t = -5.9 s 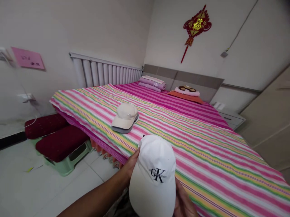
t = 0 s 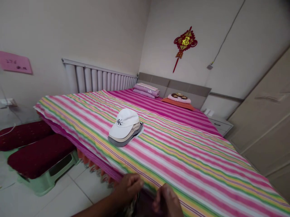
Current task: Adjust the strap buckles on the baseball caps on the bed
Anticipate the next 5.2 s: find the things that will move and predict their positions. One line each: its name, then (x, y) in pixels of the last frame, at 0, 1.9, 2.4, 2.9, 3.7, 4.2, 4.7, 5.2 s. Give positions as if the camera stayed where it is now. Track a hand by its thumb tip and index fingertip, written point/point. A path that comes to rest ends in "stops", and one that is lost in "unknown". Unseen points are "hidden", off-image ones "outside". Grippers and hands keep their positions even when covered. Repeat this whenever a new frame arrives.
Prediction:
white CK baseball cap: (126, 124) (124, 122) (128, 120) (151, 126) (154, 181) (146, 192) (138, 199) (135, 206)
left hand: (142, 181)/(136, 191) (109, 130)/(110, 132) (115, 124)/(117, 123) (133, 145)/(137, 136) (129, 161)/(140, 158) (134, 165)/(138, 162) (138, 164)/(139, 163) (142, 167)/(142, 167)

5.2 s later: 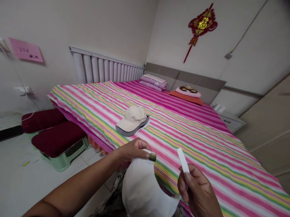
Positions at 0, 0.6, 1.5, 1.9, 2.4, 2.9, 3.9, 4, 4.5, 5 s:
white CK baseball cap: (146, 190) (143, 194) (145, 193) (146, 195) (145, 198) (146, 199) (147, 197) stops
left hand: (151, 156)/(151, 156) (151, 158)/(153, 161) (153, 160)/(154, 163) (156, 164)/(156, 166) (157, 165)/(156, 165) (159, 165)/(155, 165) (159, 171)/(159, 161) stops
right hand: (185, 171)/(181, 175) (169, 169)/(172, 181) (164, 166)/(166, 177) (165, 169)/(167, 179) (165, 168)/(166, 177) (164, 168)/(165, 176) (166, 163)/(165, 171) (165, 163)/(164, 171) (166, 164)/(166, 172) (167, 163)/(166, 173)

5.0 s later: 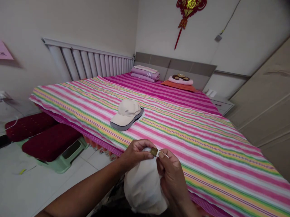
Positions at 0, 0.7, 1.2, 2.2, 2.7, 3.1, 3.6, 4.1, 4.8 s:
white CK baseball cap: (144, 184) (144, 184) (141, 184) (143, 181) (143, 182) (144, 179) (144, 179) (152, 195) (154, 200)
left hand: (154, 157)/(154, 149) (153, 158)/(156, 151) (152, 157)/(155, 148) (149, 160)/(150, 151) (151, 163)/(149, 153) (151, 157)/(149, 149) (149, 155)/(148, 147) (154, 157)/(151, 149) (155, 156)/(150, 156)
right hand: (160, 151)/(160, 160) (160, 152)/(161, 160) (161, 150)/(160, 159) (156, 157)/(155, 160) (153, 157)/(155, 165) (154, 156)/(156, 165) (155, 156)/(154, 161) (159, 153)/(163, 163) (163, 157)/(164, 170)

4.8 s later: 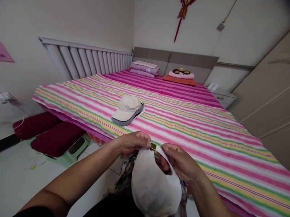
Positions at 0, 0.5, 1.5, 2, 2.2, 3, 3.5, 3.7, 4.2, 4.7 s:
left hand: (154, 145)/(149, 146) (156, 152)/(155, 146) (152, 150)/(151, 144) (151, 151)/(151, 144) (151, 152)/(151, 145) (152, 155)/(154, 148) (154, 155)/(155, 149) stops
right hand: (162, 146)/(163, 158) (159, 147)/(161, 156) (177, 170)/(165, 162) (180, 178)/(159, 163) (179, 173)/(161, 166) (182, 175)/(170, 170) (166, 152)/(161, 162) (162, 152)/(162, 162) (159, 150)/(161, 160) (158, 149)/(159, 159)

